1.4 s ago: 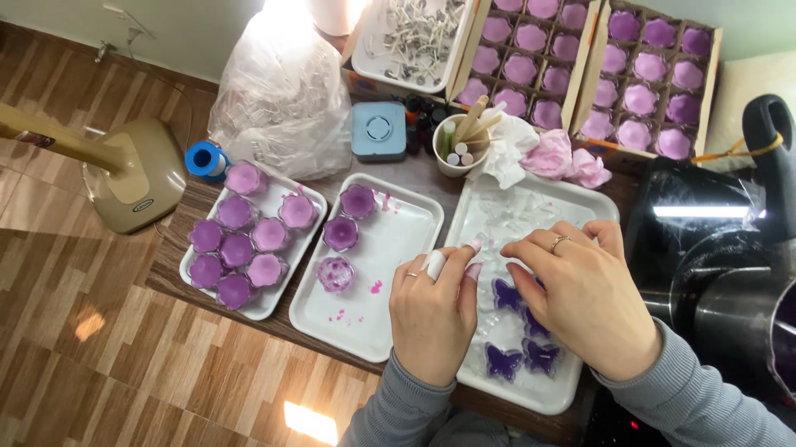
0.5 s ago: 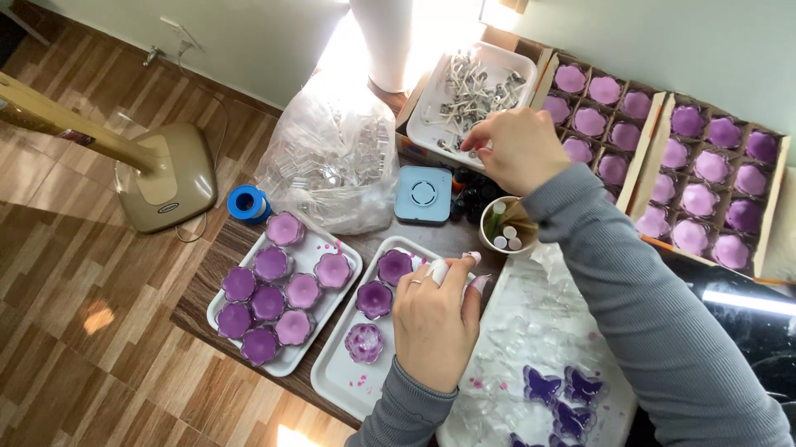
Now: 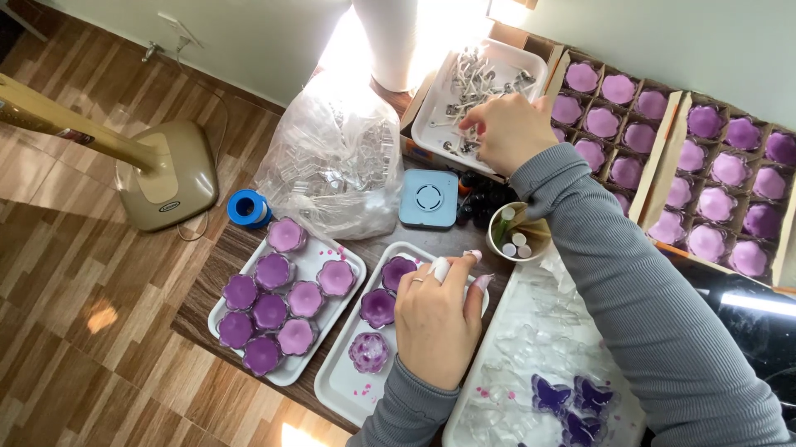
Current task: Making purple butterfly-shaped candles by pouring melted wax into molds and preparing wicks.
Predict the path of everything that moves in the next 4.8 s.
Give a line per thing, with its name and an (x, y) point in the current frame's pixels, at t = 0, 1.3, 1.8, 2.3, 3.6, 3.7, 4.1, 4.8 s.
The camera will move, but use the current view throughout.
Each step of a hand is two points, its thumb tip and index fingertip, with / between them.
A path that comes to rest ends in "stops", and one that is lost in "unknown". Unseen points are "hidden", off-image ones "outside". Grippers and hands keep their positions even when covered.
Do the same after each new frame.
small white tray of wicks: (479, 104) (488, 91) (484, 91) (477, 131) (444, 409) (441, 411) (439, 404) (449, 402)
left hand: (480, 280)/(471, 256) (465, 281)/(457, 255) (425, 293)/(414, 267) (406, 302)/(398, 278) (384, 418)/(375, 391) (382, 417)/(373, 390) (379, 405)/(367, 381) (384, 391)/(363, 376)
right hand: (483, 139)/(463, 132) (462, 153)/(464, 154) (466, 143)/(464, 133) (458, 192)/(459, 189) outside outside outside (520, 342)/(506, 341)

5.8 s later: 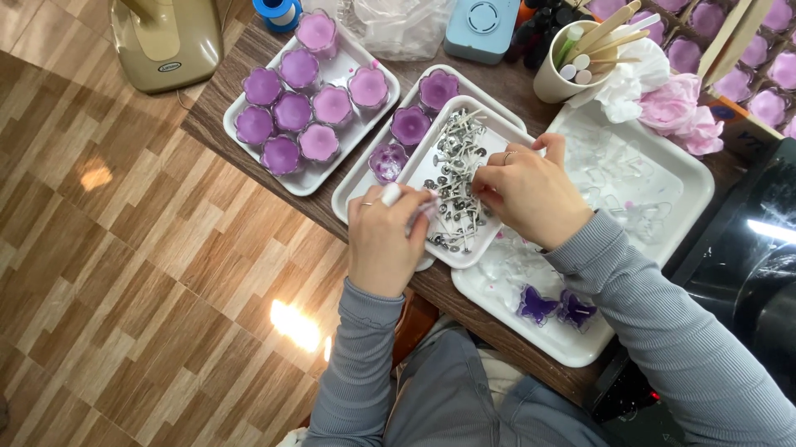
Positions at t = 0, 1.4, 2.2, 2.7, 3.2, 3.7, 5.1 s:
candle wick with metal base: hidden hidden (510, 229) (546, 281) (558, 322) (531, 312) hidden
left hand: (432, 210)/(429, 197) (460, 217)/(473, 205) (513, 249)/(501, 219) (540, 290)/(539, 269) (533, 320)/(535, 296) (524, 299)/(525, 272) (514, 293)/(518, 261)
right hand: (480, 196)/(482, 195) (514, 209)/(504, 204) (520, 234)/(519, 223) (560, 298)/(562, 286) (569, 329)/(572, 319) (544, 325)/(548, 317) (539, 319)/(544, 311)

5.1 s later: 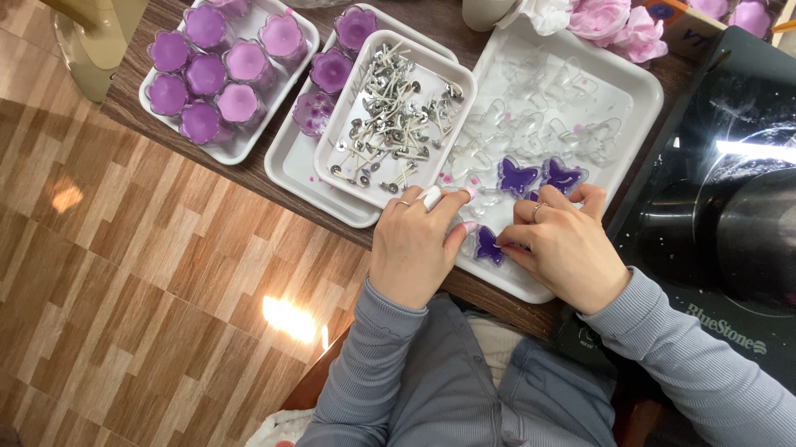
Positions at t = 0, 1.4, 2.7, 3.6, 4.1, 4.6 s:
clear butterfly mold: hidden hidden (627, 287) outside outside outside
left hand: (469, 227)/(466, 193) (444, 230)/(433, 223) (591, 277)/(604, 239) outside outside/(793, 353) outside
right hand: (503, 253)/(507, 245) (457, 245)/(461, 220) (636, 308)/(661, 258) outside outside outside

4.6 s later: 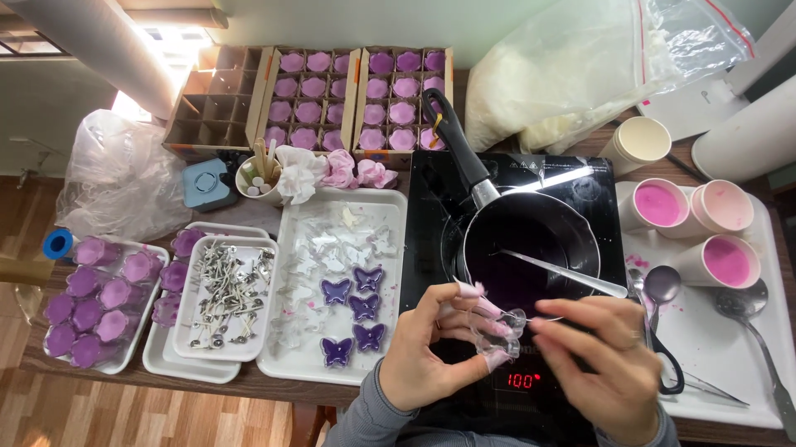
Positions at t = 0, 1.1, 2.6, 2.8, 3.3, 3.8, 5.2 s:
clear butterfly mold: (500, 338) (453, 270) (493, 246) (490, 244) (483, 242) (465, 237) (490, 244)
long metal spoon: (560, 269) (568, 256) (607, 264) (604, 274) (618, 255) (559, 267) (603, 264)
left hand: (498, 355)/(480, 295) (456, 296)/(430, 244) (497, 273)/(477, 221) (492, 270)/(473, 221) (482, 272)/(461, 222) (465, 263)/(439, 217) (490, 269)/(475, 219)
right hand: (539, 330)/(544, 319) (618, 269)/(613, 264) (725, 287)/(702, 289) (730, 311)/(704, 307) (737, 308)/(711, 303) (619, 268)/(609, 269) (723, 285)/(699, 290)

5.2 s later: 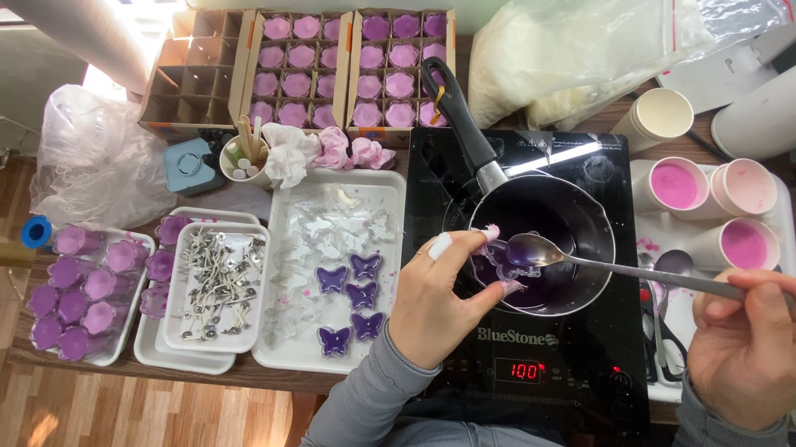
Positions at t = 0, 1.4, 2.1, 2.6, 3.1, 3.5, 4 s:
clear butterfly mold: (509, 260) (483, 252) (499, 259) (508, 264) (507, 268) (507, 263) (501, 260)
long metal spoon: (628, 271) (578, 272) (651, 236) (628, 273) (641, 285) (622, 270) (575, 283)
left hand: (508, 287)/(492, 232) (485, 280)/(460, 228) (497, 287)/(478, 234) (509, 291)/(491, 236) (509, 294)/(490, 238) (505, 292)/(486, 238) (501, 289)/(480, 235)
right hand: (762, 296)/(735, 301) (650, 270)/(633, 270) (781, 260)/(755, 271) (759, 295)/(737, 298) outside/(759, 335) (714, 286)/(699, 286) (645, 277)/(630, 277)

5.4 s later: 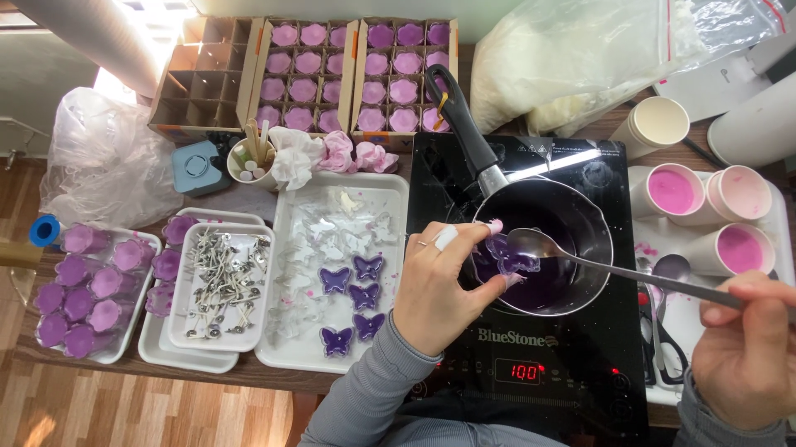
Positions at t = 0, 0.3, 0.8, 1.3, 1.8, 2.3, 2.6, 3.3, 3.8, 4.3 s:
clear butterfly mold: (511, 255) (508, 256) (501, 253) (495, 253) (503, 259) (513, 257) (510, 256) (505, 254) stops
long metal spoon: (628, 273) (631, 283) (601, 255) (577, 270) (631, 238) (628, 259) (629, 280) (619, 250) (571, 271) (633, 232)
left hand: (513, 282)/(496, 229) (509, 282)/(492, 230) (499, 281)/(482, 230) (493, 279)/(475, 226) (501, 288)/(485, 235) (515, 284)/(498, 232) (512, 283)/(497, 231) (506, 285)/(487, 230) (496, 280)/(477, 226) (496, 286)/(479, 233)
right hand: (764, 309)/(735, 308) (789, 324)/(747, 323) (669, 260)/(658, 259) (646, 265)/(629, 267) (741, 255)/(721, 262) (754, 268)/(731, 275) (773, 322)/(743, 319) (711, 258)/(695, 261) (640, 262)/(624, 264) (739, 249)/(720, 257)

